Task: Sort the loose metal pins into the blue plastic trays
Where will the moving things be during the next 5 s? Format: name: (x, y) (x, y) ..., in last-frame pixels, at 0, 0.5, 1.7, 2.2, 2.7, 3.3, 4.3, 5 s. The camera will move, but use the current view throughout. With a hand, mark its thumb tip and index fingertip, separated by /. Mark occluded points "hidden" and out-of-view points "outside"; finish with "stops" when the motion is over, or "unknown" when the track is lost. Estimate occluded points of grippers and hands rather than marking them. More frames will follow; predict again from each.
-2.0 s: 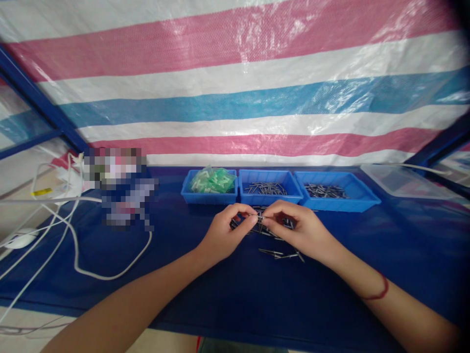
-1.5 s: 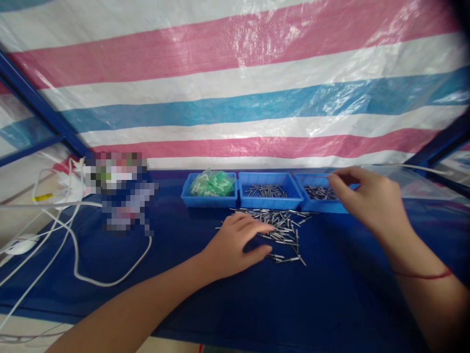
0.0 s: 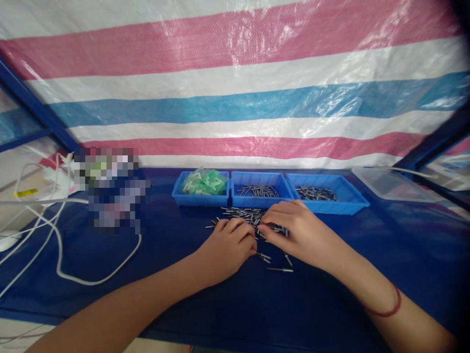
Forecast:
metal pin: hidden (250, 235) (250, 218) (311, 180) hidden hidden hidden hidden
left hand: (256, 252)/(254, 247) (248, 237)/(245, 238) (246, 221)/(247, 221) (264, 269)/(266, 248) (264, 265)/(263, 263) (269, 274)/(280, 264) (245, 244)/(247, 224) (247, 241)/(252, 236)
right hand: (262, 229)/(263, 233) (253, 241)/(256, 246) (254, 222)/(254, 225) (319, 180)/(319, 183) (290, 193)/(290, 184) (264, 220)/(260, 221) (277, 269)/(274, 249) (285, 221)/(286, 224)

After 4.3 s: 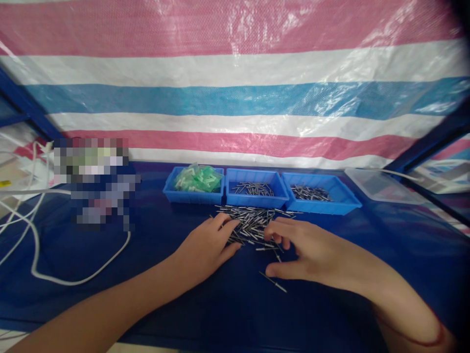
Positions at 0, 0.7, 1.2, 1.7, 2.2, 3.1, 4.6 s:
left hand: (237, 244)/(240, 223) (240, 242)/(245, 236) (248, 255)/(256, 247) (265, 296)/(285, 288) (263, 275)/(271, 253) (248, 233)/(247, 228) (240, 225)/(242, 217)
right hand: (269, 270)/(267, 250) (279, 221)/(279, 224) (287, 219)/(285, 223) (290, 232)/(279, 231) (275, 232)/(269, 239) (259, 219)/(260, 216) (265, 211)/(265, 214)

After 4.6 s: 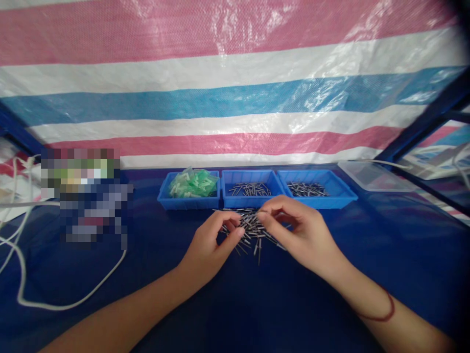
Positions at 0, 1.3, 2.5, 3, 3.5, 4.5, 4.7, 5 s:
metal pin: (251, 218) (244, 229) (242, 227) (244, 227) (289, 180) hidden hidden hidden
left hand: (239, 229)/(241, 221) (229, 238)/(243, 237) (242, 231)/(243, 230) (243, 233)/(243, 233) (255, 261)/(261, 237) (256, 261)/(256, 259) (251, 251)/(252, 250) (246, 238)/(249, 238)
right hand: (264, 214)/(264, 217) (251, 229)/(249, 234) (248, 227)/(244, 229) (252, 228)/(249, 231) (298, 187)/(297, 191) (271, 208)/(270, 210) (261, 221)/(258, 224) (252, 239)/(246, 240)

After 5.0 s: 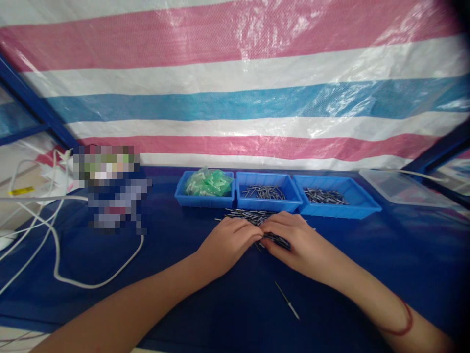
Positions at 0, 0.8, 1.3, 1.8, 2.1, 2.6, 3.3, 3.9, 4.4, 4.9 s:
metal pin: (263, 236) (261, 230) (288, 195) (306, 192) hidden hidden hidden hidden hidden hidden
metal pin: hidden hidden hidden hidden hidden (255, 229) (253, 230) (258, 230) (269, 221) (335, 178)
left hand: (261, 238)/(263, 239) (261, 235)/(263, 234) (262, 243)/(264, 226) (265, 259)/(268, 256) (261, 254)/(261, 250) (252, 226)/(255, 227) (251, 234)/(259, 224) (256, 233)/(256, 232) (256, 236)/(256, 220) (253, 241)/(262, 234)
right hand: (266, 239)/(259, 240) (268, 231)/(269, 231) (299, 204)/(297, 205) (312, 192)/(312, 192) (264, 218)/(259, 217) (264, 234)/(257, 233) (260, 237)/(252, 235) (260, 236)/(253, 242) (272, 227)/(267, 228) (345, 179)/(341, 182)

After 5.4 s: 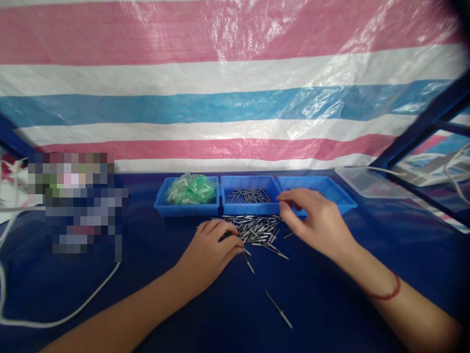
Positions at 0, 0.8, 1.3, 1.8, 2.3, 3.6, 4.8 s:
metal pin: (279, 310) (259, 270) (248, 250) (249, 245) (290, 194) hidden hidden
left hand: (243, 249)/(245, 249) (256, 267)/(263, 268) (247, 250)/(243, 249) (245, 249)/(248, 250) (245, 257)/(247, 233) (241, 246)/(241, 238) (239, 244)/(239, 243)
right hand: (284, 205)/(280, 202) (259, 262)/(249, 257) (254, 257)/(249, 265) (250, 252)/(250, 263) (294, 203)/(296, 208) (250, 257)/(249, 260) (252, 248)/(244, 241)

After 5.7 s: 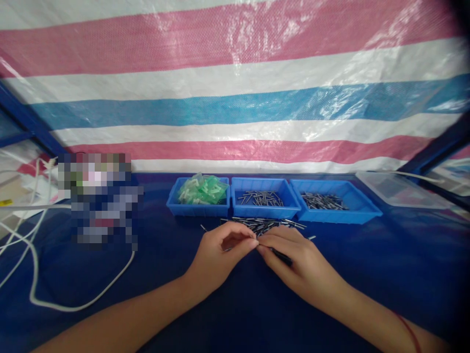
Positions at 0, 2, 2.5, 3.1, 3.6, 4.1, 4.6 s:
left hand: (256, 244)/(254, 240) (219, 248)/(218, 238) (231, 247)/(230, 239) (236, 242)/(233, 244) (244, 242)/(249, 246) (250, 240)/(256, 239) (256, 247)/(254, 245)

